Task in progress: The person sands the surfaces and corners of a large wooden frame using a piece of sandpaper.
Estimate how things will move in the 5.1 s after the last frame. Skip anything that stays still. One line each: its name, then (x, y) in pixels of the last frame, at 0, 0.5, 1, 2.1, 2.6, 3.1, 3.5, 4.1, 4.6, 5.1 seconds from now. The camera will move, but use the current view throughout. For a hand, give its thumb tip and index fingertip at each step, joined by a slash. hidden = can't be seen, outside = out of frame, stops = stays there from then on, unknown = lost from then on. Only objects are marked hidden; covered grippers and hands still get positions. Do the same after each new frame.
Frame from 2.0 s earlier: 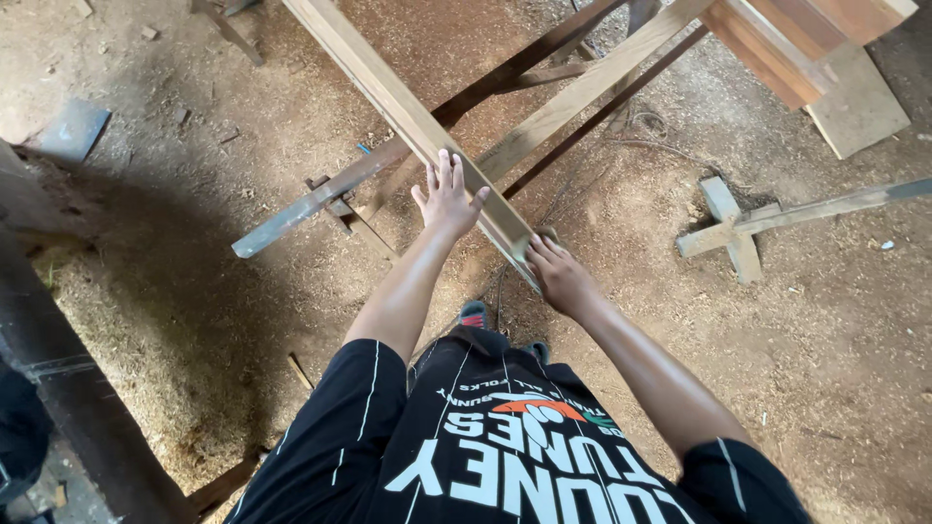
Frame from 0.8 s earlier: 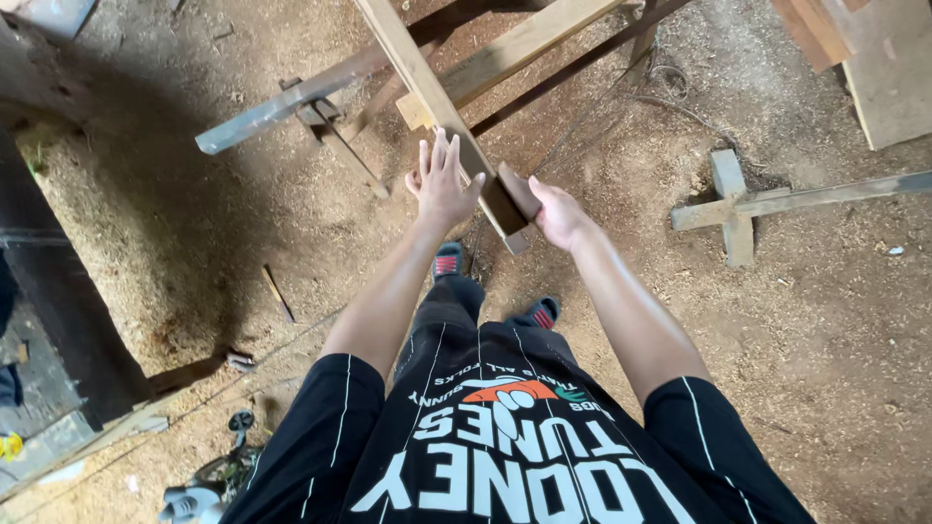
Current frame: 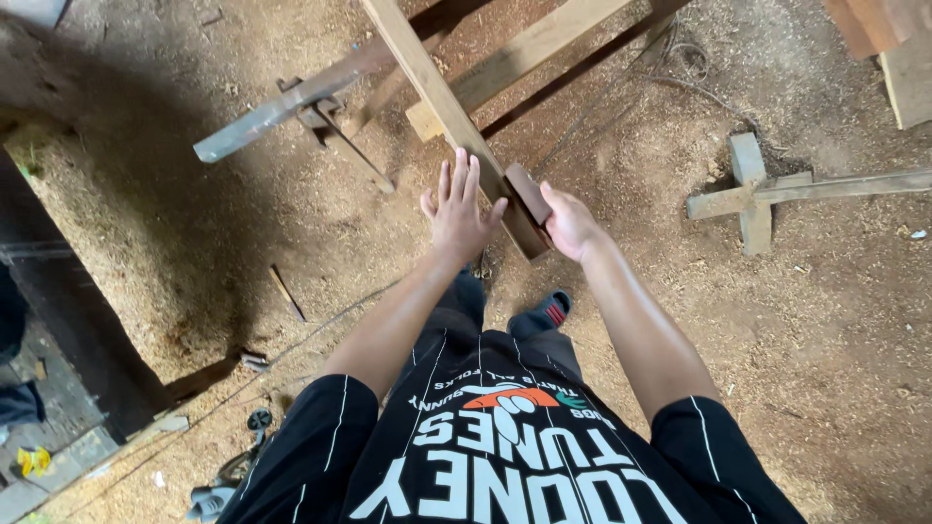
piece of sandpaper: (529, 195) (520, 190) (512, 160) (548, 216) (522, 183) (528, 189) (543, 204) (668, 230) (773, 181) outside
left hand: (503, 205)/(471, 158) (501, 209)/(473, 158) (499, 212)/(472, 160) (500, 212)/(473, 158) (498, 213)/(474, 160) (498, 214)/(474, 158) (498, 212)/(471, 157) (515, 174)/(471, 149) (514, 159)/(472, 143) (507, 172)/(467, 151)
right hand: (547, 183)/(523, 189) (536, 175)/(511, 184) (533, 145)/(508, 151) (576, 202)/(549, 206) (543, 165)/(518, 177) (547, 178)/(529, 184) (567, 194)/(549, 199) (705, 223)/(684, 226) (824, 171)/(790, 166) outside

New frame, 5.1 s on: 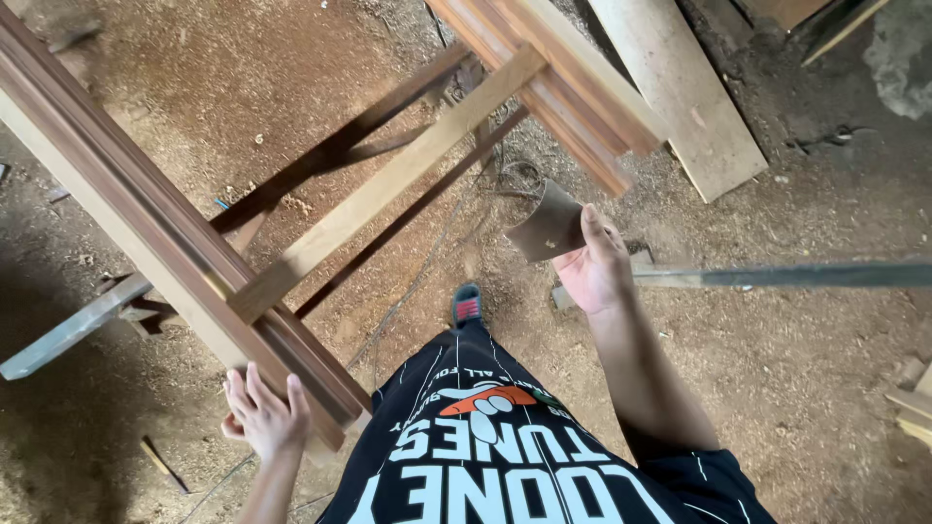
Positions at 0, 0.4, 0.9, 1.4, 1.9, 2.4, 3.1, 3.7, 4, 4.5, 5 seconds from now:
piece of sandpaper: (549, 226) (579, 172) (662, 91) (606, 69) (629, 97) (649, 103) (623, 92) (634, 90) (586, 51) stops
left hand: (289, 376)/(246, 363) (307, 313)/(259, 304) (437, 219)/(403, 205) (570, 102)/(544, 75) (583, 50)/(562, 22) (577, 53)/(560, 23) (575, 48)/(562, 23) (579, 42)/(558, 22) (581, 92)/(547, 91) (608, 120)/(584, 119) (614, 115)/(587, 118)
right hand: (592, 209)/(556, 199) (628, 157)/(592, 154) (678, 93)/(671, 95) (605, 98)/(601, 80) (629, 126)/(619, 109) (647, 125)/(642, 109) (623, 118)/(618, 100) (651, 111)/(631, 96) (607, 72)/(587, 58) (607, 66)/(587, 57) (607, 56)/(581, 56)

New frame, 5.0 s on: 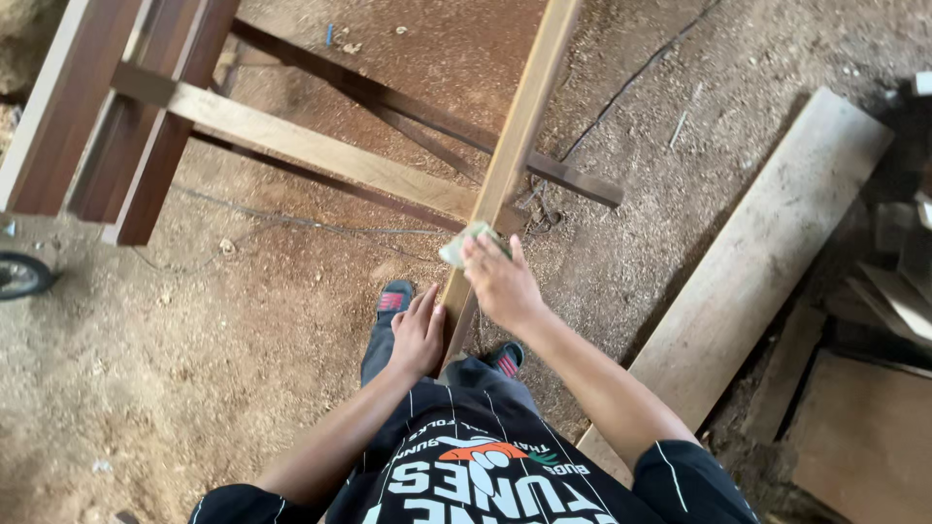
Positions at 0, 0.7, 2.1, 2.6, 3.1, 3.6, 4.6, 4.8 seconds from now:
piece of sandpaper: (470, 245) (488, 213) (462, 260) (447, 306) (425, 350) (412, 346) (411, 353) (433, 337)
left hand: (437, 310)/(433, 286) (443, 310)/(442, 300) (408, 355)/(396, 350) (418, 368)/(412, 357) (415, 390)/(398, 372) (422, 389)/(406, 379) (428, 400)/(416, 378) (430, 400)/(418, 380)
right hand: (471, 270)/(464, 245) (490, 239)/(483, 218) (483, 275)/(465, 268) (472, 314)/(455, 311) (452, 353)/(430, 354) (425, 362)/(411, 353) (424, 365)/(408, 355) (460, 339)/(438, 340)

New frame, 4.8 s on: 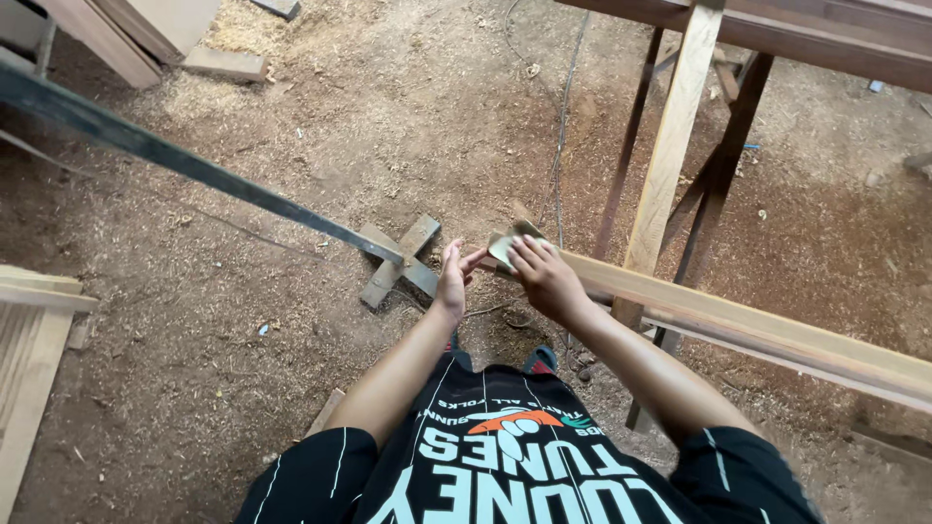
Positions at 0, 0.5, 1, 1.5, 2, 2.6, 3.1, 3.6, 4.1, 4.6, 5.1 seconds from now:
piece of sandpaper: (514, 246) (514, 251) (550, 257) (555, 261) (567, 266) (620, 283) (559, 260) (586, 260) (615, 262) (664, 287) (658, 284)
left hand: (450, 249)/(461, 239) (447, 238)/(454, 232) (486, 225)/(485, 219) (488, 232)/(478, 223) (489, 233)/(476, 217) (539, 220)/(533, 217) (532, 216)/(527, 220) (532, 219)/(526, 222) (532, 223)/(525, 231) stops
right hand: (514, 271)/(511, 251) (528, 275)/(510, 260) (555, 285)/(544, 270) (559, 289)/(547, 270) (569, 292)/(562, 272) (619, 315)/(613, 279) (550, 282)/(553, 250) (571, 268)/(572, 265) (604, 267)/(604, 262) (653, 281)/(645, 293) (642, 286)/(647, 278)

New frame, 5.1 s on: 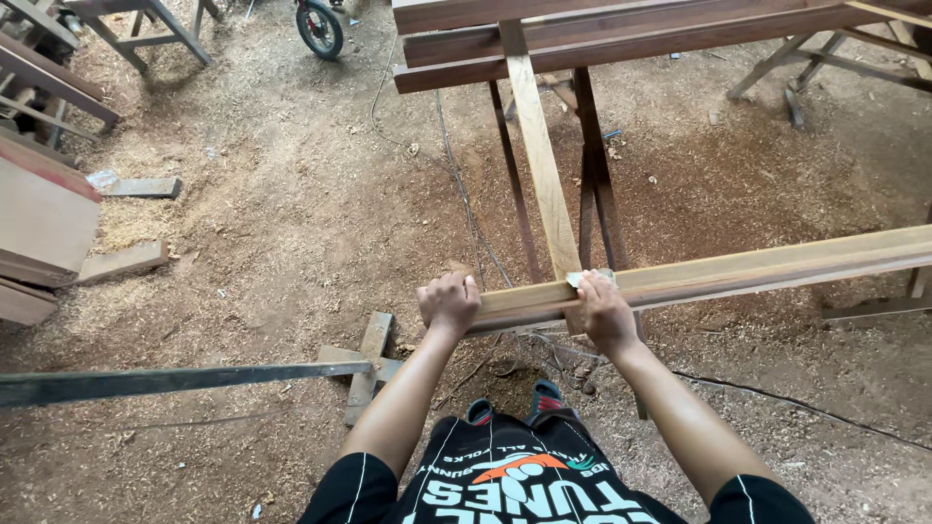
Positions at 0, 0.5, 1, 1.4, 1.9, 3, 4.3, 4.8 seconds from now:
piece of sandpaper: (590, 279) (623, 280) (635, 278) (636, 279) (638, 276) (592, 284) (682, 269) (682, 271)
left hand: (466, 281)/(461, 291) (465, 281)/(462, 291) (463, 281)/(461, 295) (462, 282)/(460, 294) (460, 280)/(459, 293) (461, 279)/(459, 294) (460, 279)/(459, 297) (558, 260)/(558, 263)
right hand: (578, 288)/(579, 278) (599, 289)/(603, 271) (615, 288)/(613, 273) (608, 308)/(622, 285) (632, 301)/(630, 286) (575, 303)/(568, 283) (653, 270)/(652, 274) (653, 281)/(652, 273)

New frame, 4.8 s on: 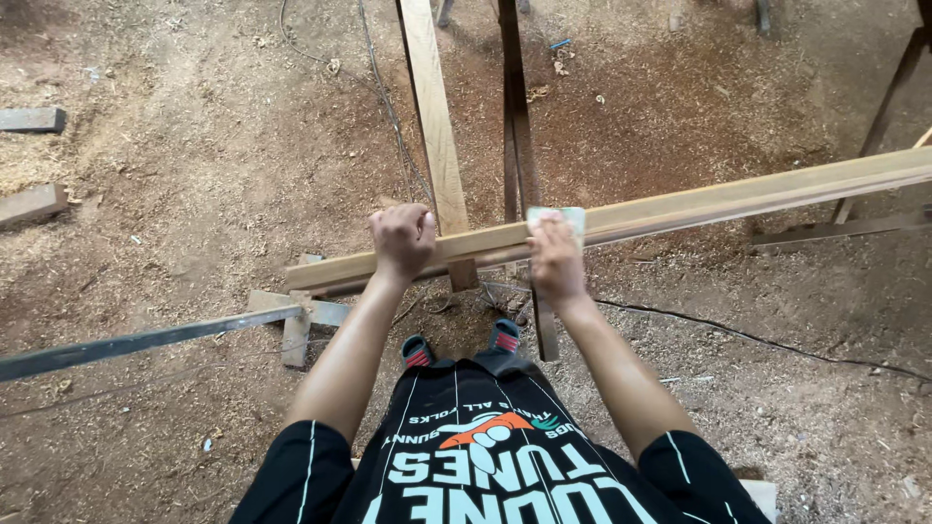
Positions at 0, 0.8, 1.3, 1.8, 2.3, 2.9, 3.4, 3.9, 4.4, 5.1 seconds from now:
piece of sandpaper: (556, 224) (558, 215) (558, 217) (527, 222) (541, 220) (577, 217) (604, 215) (593, 216) (608, 208) (637, 204)
left hand: (422, 215)/(425, 218) (447, 216)/(444, 229) (450, 220)/(445, 232) (451, 221)/(445, 233) (451, 222)/(446, 230) (453, 221)/(450, 228) (456, 223)/(449, 228) (484, 206)/(479, 207) (538, 207)/(527, 217) (536, 207)/(526, 218)
right hand: (525, 236)/(528, 227) (546, 234)/(537, 226) (548, 232)/(540, 229) (524, 243)/(520, 238) (530, 238)/(526, 230) (569, 233)/(563, 237) (594, 228)/(586, 235) (582, 237)/(574, 230) (598, 224)/(589, 227) (629, 225)/(618, 216)

